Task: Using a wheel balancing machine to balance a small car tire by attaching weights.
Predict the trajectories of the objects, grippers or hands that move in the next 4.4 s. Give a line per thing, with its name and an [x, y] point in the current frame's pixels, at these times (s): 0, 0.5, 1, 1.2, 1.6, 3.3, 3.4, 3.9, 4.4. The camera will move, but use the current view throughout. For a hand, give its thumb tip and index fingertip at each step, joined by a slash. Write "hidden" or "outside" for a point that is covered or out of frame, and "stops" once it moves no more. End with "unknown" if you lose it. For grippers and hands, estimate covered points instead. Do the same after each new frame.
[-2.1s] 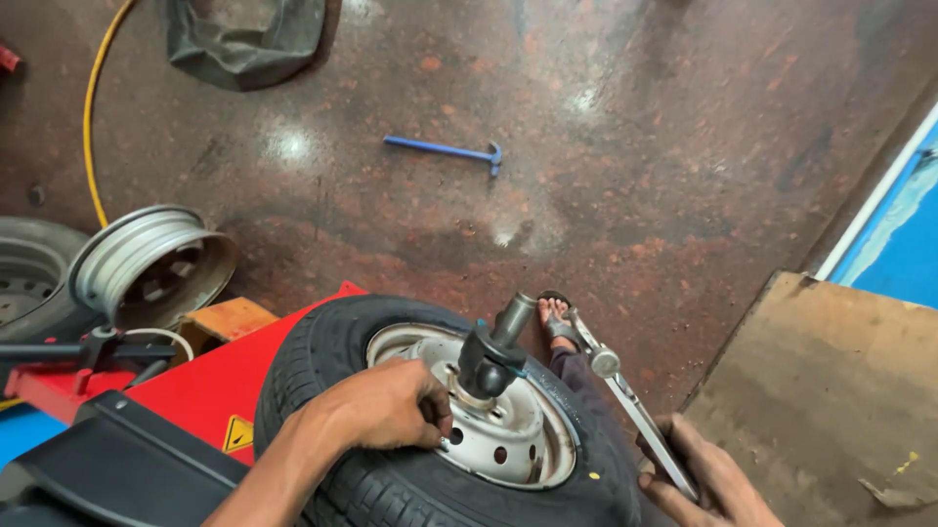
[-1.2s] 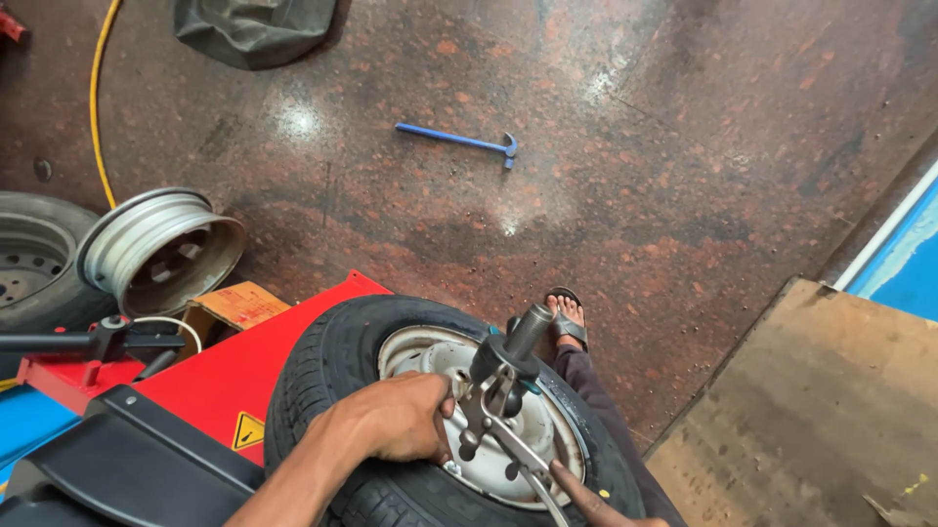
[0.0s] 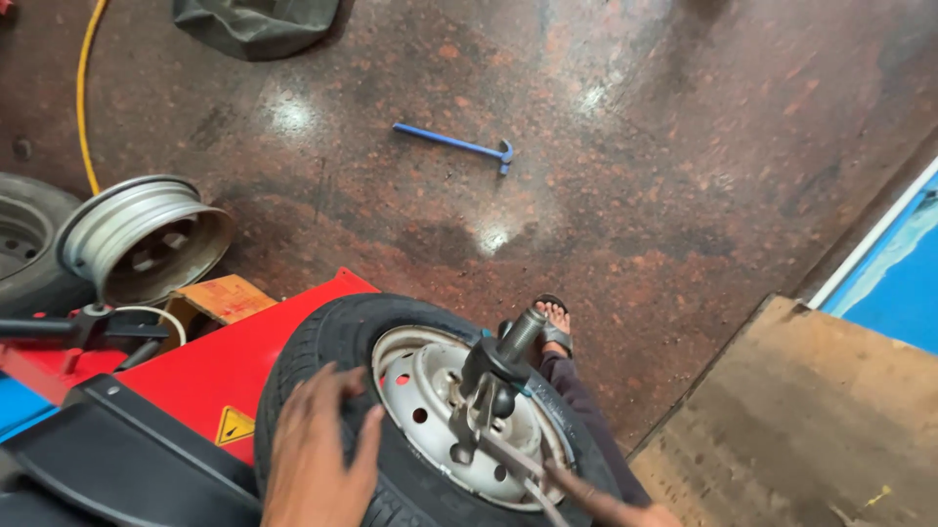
small car tire on steel rim: [447, 414] [434, 421] [437, 458] [474, 501] [530, 449] [468, 483] [467, 482] [480, 466] [475, 480]
metal wheel weight pliers: [506, 454] [515, 467] [527, 482] [675, 284] hidden [446, 338] [442, 360] [459, 370] [430, 499]
left hand: [373, 413]/[350, 372] [335, 431]/[292, 420] [328, 493]/[281, 487] outside outside outside outside [539, 526]/[491, 497] outside

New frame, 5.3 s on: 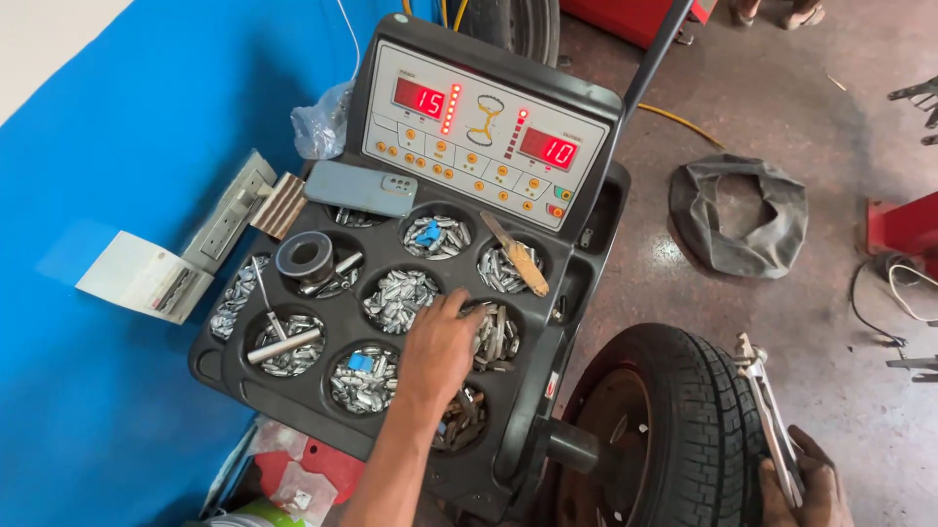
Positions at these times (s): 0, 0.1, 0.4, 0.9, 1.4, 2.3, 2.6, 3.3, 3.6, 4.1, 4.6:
metal wheel weight pliers: [768, 414] [769, 414] [785, 393] [792, 393] [625, 414] [640, 422] [647, 424] [678, 427] [685, 424] [660, 427] [770, 357]
small clip-on wheel weight: hidden hidden hidden [621, 441] [595, 432] [636, 418] [642, 422] [673, 418] [682, 417] [657, 421] [641, 423]
left hand: [463, 334]/[481, 308] [469, 326]/[479, 315] [545, 383]/[534, 361] [611, 442]/[612, 437] [584, 439]/[582, 428] [631, 423]/[629, 414] [636, 424]/[633, 413] [675, 430]/[672, 417] [681, 429]/[679, 413] [642, 420]/[641, 402] [635, 427]/[635, 423]
right hand: [762, 462]/[784, 459] [765, 462]/[785, 459] [775, 447]/[789, 429] [799, 492]/[786, 474] [635, 501]/[655, 484] [672, 512]/[663, 490] [644, 504]/[649, 450] [680, 519]/[672, 475] [671, 498]/[670, 453] [681, 510]/[675, 471] [782, 434]/[765, 412]

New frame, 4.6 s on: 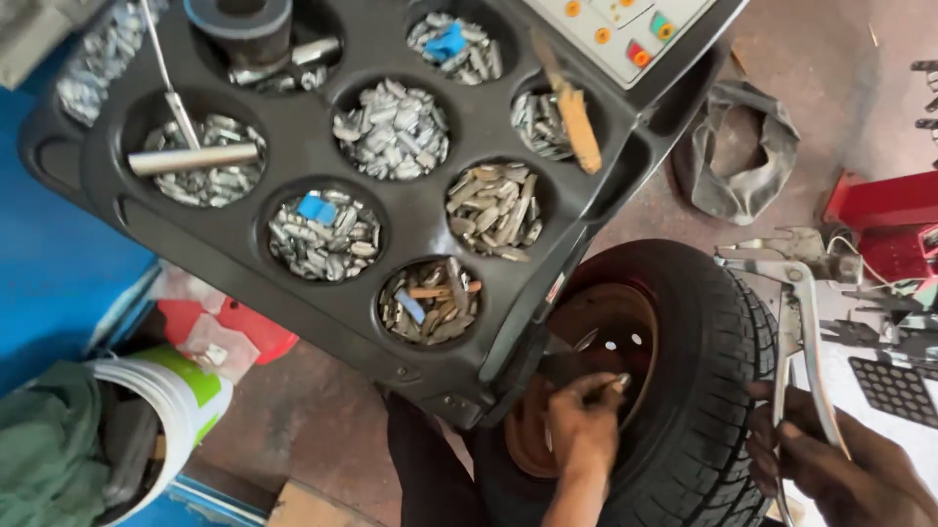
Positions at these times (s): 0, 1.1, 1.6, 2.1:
metal wheel weight pliers: [799, 344] [612, 288] [595, 293] [616, 313]
small clip-on wheel weight: [623, 381] [623, 361] [622, 361] hidden
left hand: [617, 385]/[614, 378] [618, 374]/[587, 371] [616, 368]/[587, 372] [602, 384]/[580, 380]
right hand: [784, 430]/[761, 398] [660, 293]/[607, 280] [655, 291]/[599, 297] [688, 313]/[613, 321]

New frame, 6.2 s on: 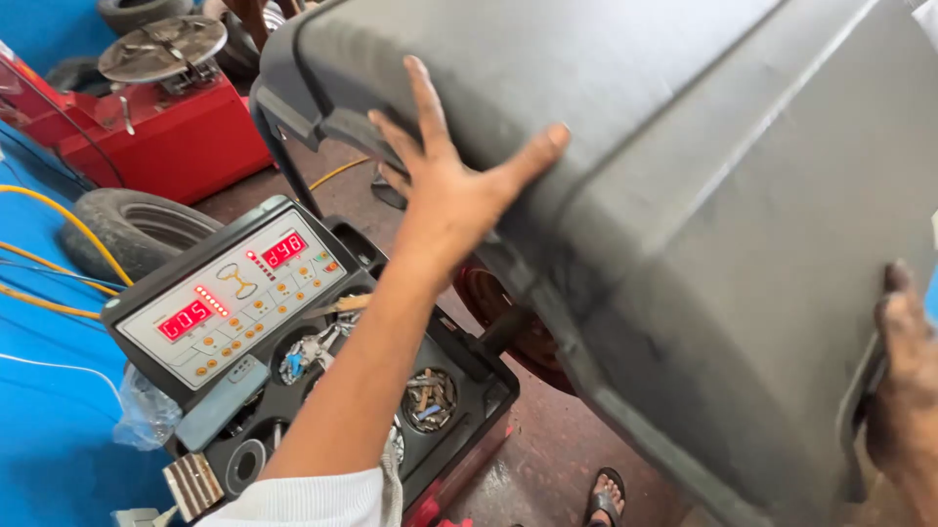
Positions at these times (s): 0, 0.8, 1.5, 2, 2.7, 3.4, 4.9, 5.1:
dark gray balancer safety hood: [645, 205] [615, 233] [585, 261] [584, 255] [596, 253] stops
left hand: [558, 147]/[395, 62] [606, 281]/[468, 165] [610, 288]/[492, 171] [575, 314]/[532, 185] [565, 318]/[523, 188] [568, 313]/[523, 187] stops
right hand: [893, 330]/[887, 297] [836, 381]/[864, 349] [682, 323]/[696, 257] [691, 322]/[705, 260] stops

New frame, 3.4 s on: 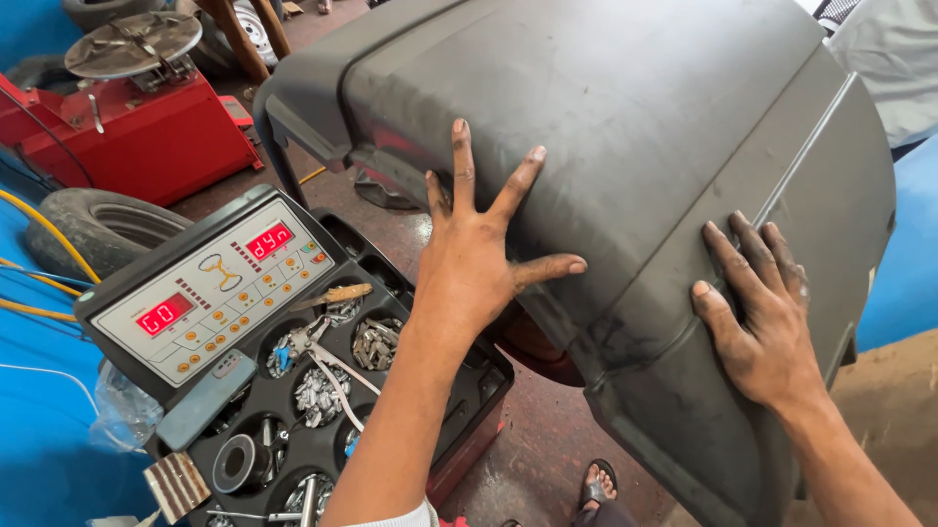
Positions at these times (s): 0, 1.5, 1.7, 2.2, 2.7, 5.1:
small car tire on steel rim: [535, 340] [535, 340] [535, 340] [535, 340] [535, 340] [553, 252]
left hand: [587, 279]/[541, 152] [594, 280]/[544, 151] [592, 278]/[541, 149] [587, 288]/[541, 148] [591, 294]/[537, 145] [591, 261]/[556, 295]

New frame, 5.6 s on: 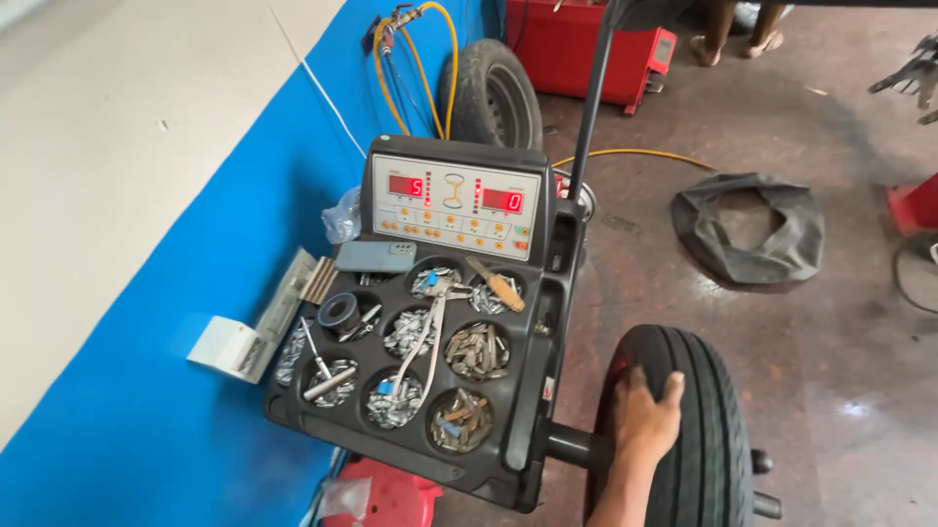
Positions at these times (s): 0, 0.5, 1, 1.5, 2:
small car tire on steel rim: [670, 436] [650, 428] [641, 430] stops
left hand: [677, 382]/[626, 376] [664, 452]/[602, 424] [662, 432]/[604, 413] [660, 417]/[603, 416] [656, 405]/[607, 418]
right hand: [808, 310]/[822, 243] [682, 450]/[712, 406] [700, 430]/[717, 392] [690, 411]/[706, 374] [689, 398]/[702, 369]

